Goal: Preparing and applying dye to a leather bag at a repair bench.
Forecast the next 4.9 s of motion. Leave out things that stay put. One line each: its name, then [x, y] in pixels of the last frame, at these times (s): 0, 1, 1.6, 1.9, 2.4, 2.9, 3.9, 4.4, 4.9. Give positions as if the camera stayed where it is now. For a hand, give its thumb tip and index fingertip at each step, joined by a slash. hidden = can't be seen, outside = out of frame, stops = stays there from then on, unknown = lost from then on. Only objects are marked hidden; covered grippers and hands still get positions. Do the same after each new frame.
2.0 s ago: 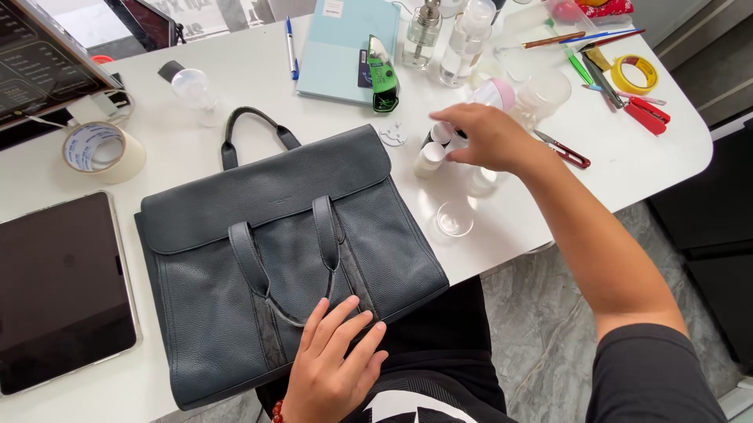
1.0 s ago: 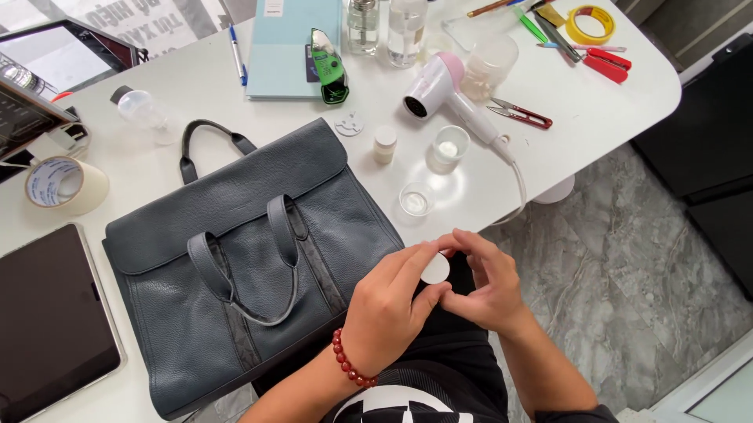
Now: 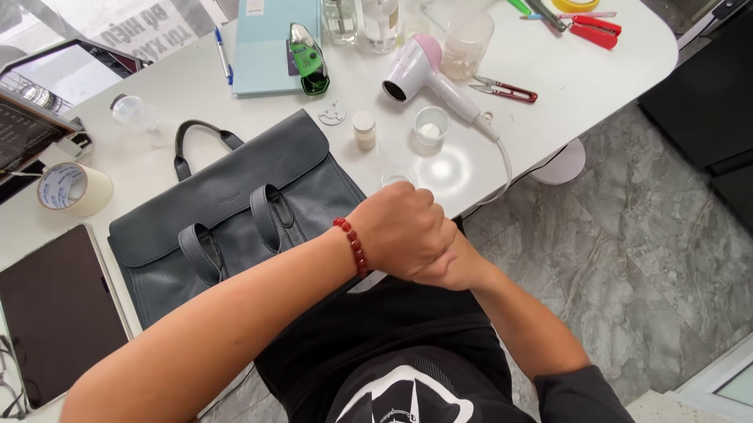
small bottle of black dye: hidden hidden [437, 218] [431, 212] [434, 209] [436, 207] [440, 203] [439, 186] [433, 175]
white bottle cap: hidden hidden [431, 206] [425, 193] [428, 196] [431, 188] [388, 163] [367, 170] hidden
left hand: [450, 261]/[418, 238] [452, 215]/[417, 206] [419, 210]/[416, 190] [438, 204]/[403, 194] [418, 202]/[441, 184] [449, 193]/[399, 191] [385, 182]/[395, 151] [364, 180]/[371, 162] [386, 200]/[399, 167]
right hand: [410, 272]/[406, 252] [413, 220]/[425, 213] [411, 225]/[426, 223] [406, 216]/[416, 209] [416, 212]/[421, 200] [414, 211]/[420, 201] [411, 213]/[424, 200] [421, 198]/[430, 178] [427, 188]/[428, 160]

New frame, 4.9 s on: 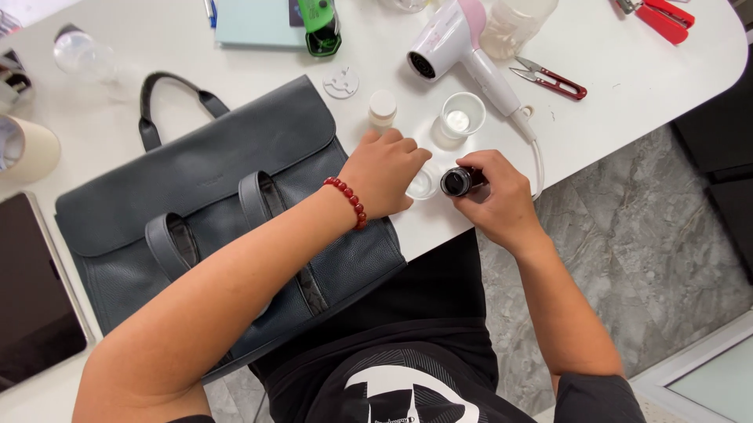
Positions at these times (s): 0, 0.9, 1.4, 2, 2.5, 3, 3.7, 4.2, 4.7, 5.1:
left hand: [403, 200]/[423, 163] [413, 198]/[423, 165] [415, 199]/[423, 165] [415, 197]/[424, 165] [415, 198]/[425, 163] [412, 194]/[430, 148] [374, 176]/[387, 156] [375, 175]/[386, 158] stops
right hand: [454, 194]/[460, 162] [462, 179]/[452, 153] [463, 177]/[452, 154] [461, 178]/[452, 151] [451, 184]/[451, 150] [450, 190]/[450, 151] [458, 193]/[462, 161] [458, 195]/[458, 165] [459, 192]/[456, 162] [457, 193]/[452, 160]

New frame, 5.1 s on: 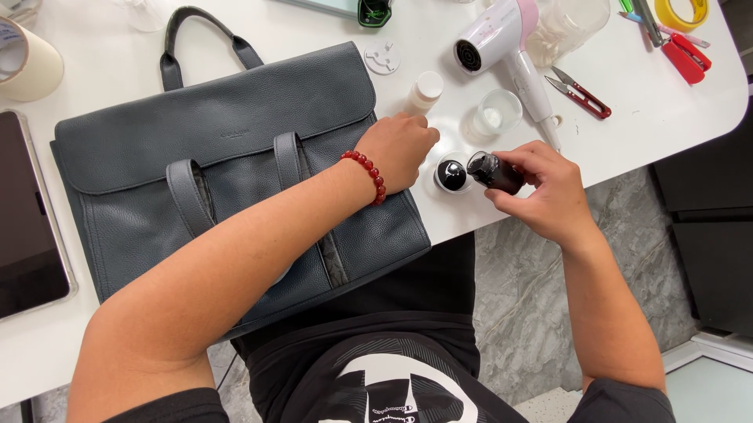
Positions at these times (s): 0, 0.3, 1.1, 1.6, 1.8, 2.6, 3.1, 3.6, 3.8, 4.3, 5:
small bottle of black dye: [495, 173] [496, 172] [506, 169] [508, 168] [505, 169] [504, 172] [498, 175] [496, 176] [499, 175] [513, 173] [513, 170]
left hand: [410, 158]/[423, 148] [413, 158]/[422, 149] [413, 159]/[424, 148] [412, 160]/[426, 146] [420, 174]/[444, 138] [454, 194]/[456, 148] [452, 194]/[454, 146] [452, 193]/[450, 148] [454, 194]/[448, 147] [456, 185]/[446, 132] [428, 196]/[451, 146]
right hand: [492, 190]/[493, 156] [491, 191]/[493, 155] [498, 192]/[504, 157] [497, 191]/[505, 158] [495, 190]/[504, 159] [489, 184]/[512, 156] [484, 185]/[509, 157] [484, 187]/[507, 158] [486, 186]/[509, 158] [493, 188]/[519, 158] [501, 185]/[516, 158]

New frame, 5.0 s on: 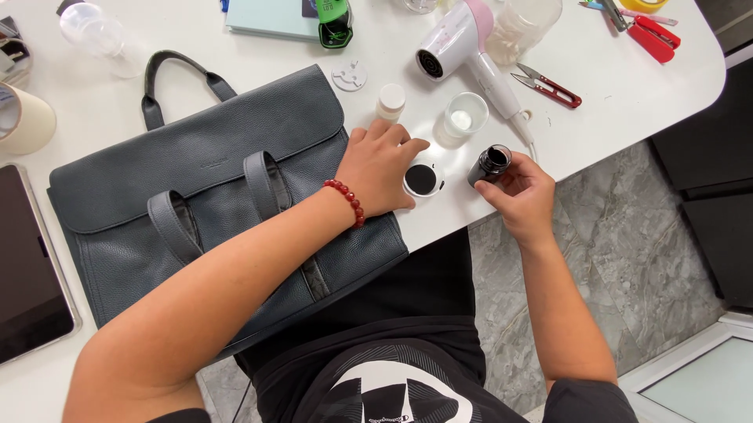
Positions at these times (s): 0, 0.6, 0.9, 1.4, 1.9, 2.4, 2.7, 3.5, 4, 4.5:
small bottle of black dye: [489, 167] [494, 168] [489, 169] [470, 170] [470, 167] [474, 168] [476, 167] [484, 174] [473, 202] [469, 213]
white bottle cap: hidden [387, 158] [387, 157] [393, 171] hidden hidden hidden [416, 133] [493, 183] [487, 201]
left hand: [408, 201]/[424, 150] [382, 174]/[391, 151] [387, 174]/[393, 149] [395, 186]/[408, 145] [427, 191]/[432, 151] [428, 192]/[429, 147] [416, 190]/[426, 149] [428, 156]/[433, 129] [489, 195]/[490, 173] [483, 218]/[487, 203]
right hand: [479, 183]/[492, 155] [490, 184]/[495, 150] [483, 186]/[490, 152] [465, 185]/[471, 152] [466, 182]/[476, 151] [467, 179]/[480, 150] [467, 186]/[479, 154] [474, 194]/[488, 161] [464, 223]/[482, 185] [454, 229]/[472, 192]

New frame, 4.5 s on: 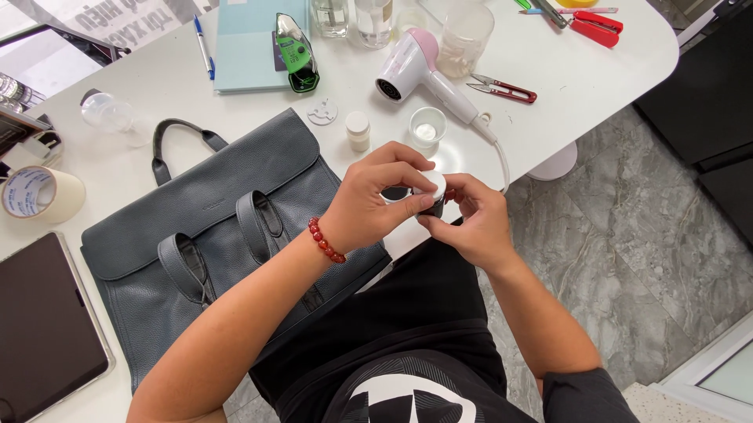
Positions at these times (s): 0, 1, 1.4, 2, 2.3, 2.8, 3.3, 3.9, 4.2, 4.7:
small bottle of black dye: [431, 203] [397, 252] [417, 253] [380, 255] [375, 247] [377, 247] [368, 236] [372, 240] [390, 250] [398, 263]
white bottle cap: [431, 184] [402, 231] [428, 235] [377, 245] [363, 236] [384, 227] [374, 214] [383, 218] [395, 230] [411, 223]
left hand: [431, 200]/[431, 187] [407, 281]/[388, 222] [422, 288]/[414, 227] [361, 277]/[385, 229] [354, 272]/[379, 223] [366, 270]/[381, 220] [382, 259]/[360, 211] [383, 261]/[362, 214] [375, 272]/[385, 226] [387, 281]/[404, 237]
right hand: [422, 220]/[430, 185] [426, 272]/[409, 198] [461, 247]/[425, 215] [408, 252]/[361, 245] [398, 252]/[348, 220] [410, 238]/[379, 215] [372, 231]/[374, 202] [396, 234]/[371, 198] [391, 226]/[391, 207] [386, 245]/[416, 226]

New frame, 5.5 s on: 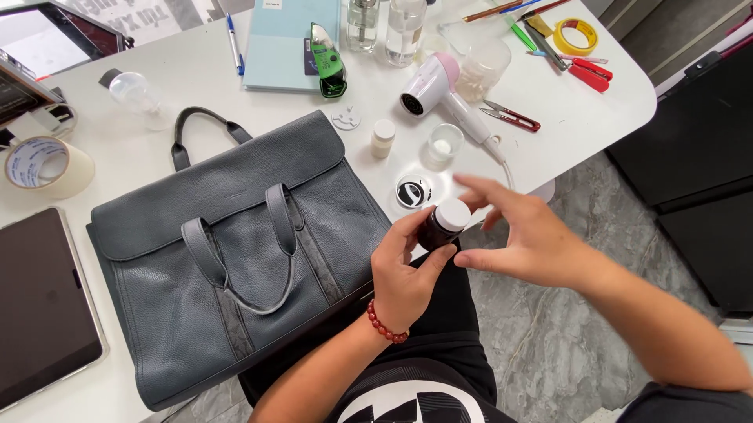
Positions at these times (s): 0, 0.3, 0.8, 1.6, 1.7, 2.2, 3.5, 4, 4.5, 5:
small bottle of black dye: [438, 229] [458, 224] [550, 98] [520, 88] stops
white bottle cap: [452, 214] [476, 211] [564, 85] [531, 75] stops
brown wooden paintbrush: [492, 11] [492, 11] [492, 11] [492, 11] [492, 11] [477, 17] outside [511, 14] outside outside
left hand: [454, 250]/[432, 210] [466, 241]/[449, 204] [433, 313]/[431, 280] [360, 302]/[358, 261] [359, 302]/[358, 263] [360, 305]/[357, 271] [360, 300]/[357, 260] [357, 297]/[354, 253] [355, 308]/[352, 265] [355, 311]/[355, 265]
right hand: [460, 261]/[453, 183] [464, 249]/[457, 213] [540, 105]/[553, 98] [562, 51]/[570, 39] [554, 20]/[554, 11] [486, 8]/[483, 2] outside [524, 17]/[531, 24] outside outside

